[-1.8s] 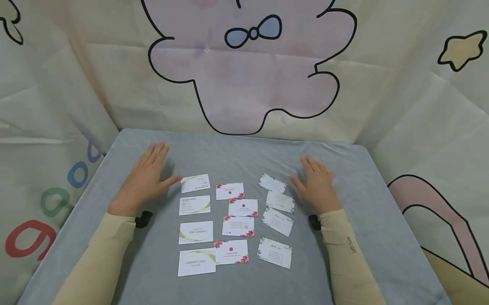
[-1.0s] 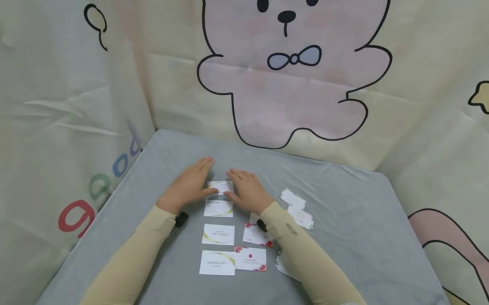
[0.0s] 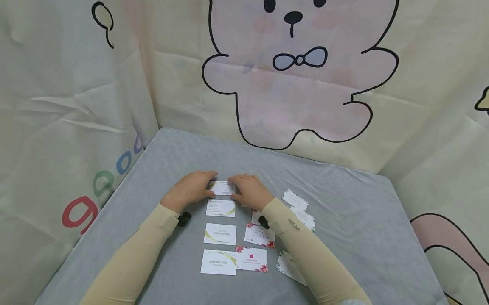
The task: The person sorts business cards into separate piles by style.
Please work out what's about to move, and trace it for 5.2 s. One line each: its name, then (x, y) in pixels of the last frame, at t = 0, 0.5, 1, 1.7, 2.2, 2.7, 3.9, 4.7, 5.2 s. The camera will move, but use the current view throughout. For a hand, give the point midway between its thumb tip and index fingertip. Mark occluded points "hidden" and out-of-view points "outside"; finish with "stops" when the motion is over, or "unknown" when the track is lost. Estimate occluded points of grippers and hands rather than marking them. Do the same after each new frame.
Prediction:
white business card with yellow-green curves: (222, 188) (223, 188) (235, 182) (249, 175) (248, 175) (247, 176) (247, 176) (247, 176) hidden
white business card with yellow-green curves: (221, 208) (221, 208) (221, 208) (221, 208) (221, 208) (221, 208) (222, 207) (225, 202) (245, 174)
left hand: (218, 185) (220, 185) (234, 182) (246, 175) (245, 174) (221, 201) (216, 207) (219, 201) (240, 174)
right hand: (232, 188) (232, 189) (243, 183) (257, 175) (256, 177) (237, 204) (234, 209) (237, 204) (256, 176)

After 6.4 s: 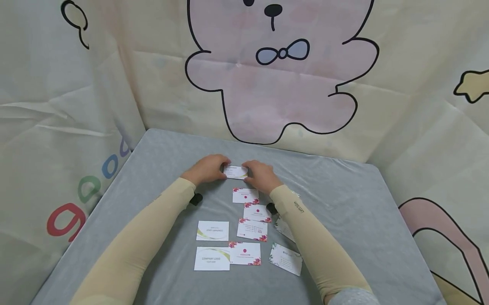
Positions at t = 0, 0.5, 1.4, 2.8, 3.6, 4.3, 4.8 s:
white business card with yellow-green curves: (212, 230) (212, 230) (212, 230) (214, 229) (234, 175) stops
left hand: (231, 170) (230, 170) (204, 228) (206, 230) (228, 175) (230, 170) (230, 171)
right hand: (246, 172) (246, 172) (226, 230) (226, 231) (245, 176) (246, 170) (246, 172)

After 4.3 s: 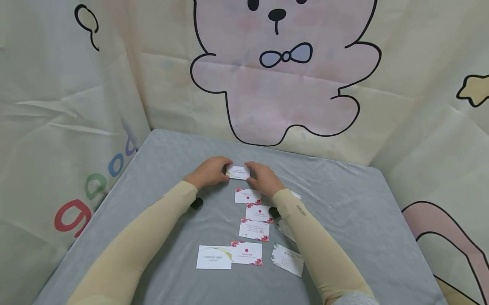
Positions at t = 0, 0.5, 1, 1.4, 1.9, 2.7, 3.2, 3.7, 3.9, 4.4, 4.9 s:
white business card with yellow-green curves: (214, 258) (214, 258) (214, 258) (214, 258) (214, 258) (215, 257) (217, 248) (232, 199) (237, 182) (239, 173) (239, 173)
left hand: (233, 171) (233, 172) (233, 171) (228, 172) (215, 214) (207, 258) (210, 248) (226, 197) (232, 181) (234, 171) (234, 171)
right hand: (249, 171) (249, 173) (249, 173) (248, 175) (238, 216) (225, 260) (227, 251) (242, 200) (247, 183) (248, 173) (248, 173)

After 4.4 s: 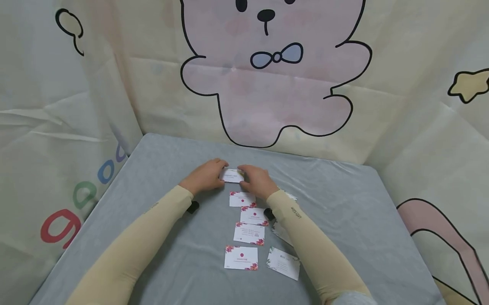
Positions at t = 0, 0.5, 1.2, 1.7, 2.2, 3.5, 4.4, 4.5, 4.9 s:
white business card with red flowers: (242, 199) (242, 199) (242, 199) (245, 199) (246, 198) (266, 178) stops
left hand: (228, 174) (228, 174) (235, 190) (240, 200) (240, 198) (262, 177) (259, 187) (257, 193) (251, 215)
right hand: (242, 175) (242, 175) (250, 187) (254, 199) (254, 199) (273, 178) (274, 185) (273, 190) (268, 216)

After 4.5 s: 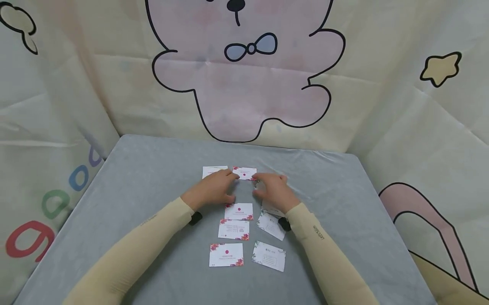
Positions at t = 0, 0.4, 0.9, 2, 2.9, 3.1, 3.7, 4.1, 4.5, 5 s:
white business card with red flowers: (239, 212) (239, 211) (238, 211) (239, 205) (244, 172) stops
left hand: (239, 189) (233, 211) (233, 213) (233, 205) (240, 172) (240, 172) (238, 172) (230, 189) (226, 224) (228, 234)
right hand: (256, 185) (250, 211) (250, 213) (249, 206) (254, 172) (254, 172) (253, 173) (253, 193) (246, 228) (246, 233)

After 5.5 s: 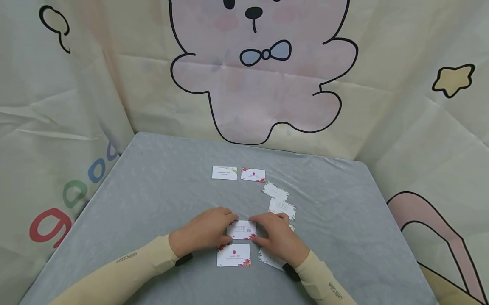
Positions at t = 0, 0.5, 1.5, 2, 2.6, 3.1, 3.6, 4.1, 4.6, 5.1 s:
white business card with red flowers: (242, 230) (244, 226) (255, 176) stops
left hand: (236, 232) (237, 226) (250, 176) (251, 174) (251, 175) (246, 187) (234, 237) (231, 254) (229, 255) (230, 250)
right hand: (254, 232) (254, 228) (263, 177) (263, 175) (264, 177) (262, 188) (251, 241) (247, 256) stops

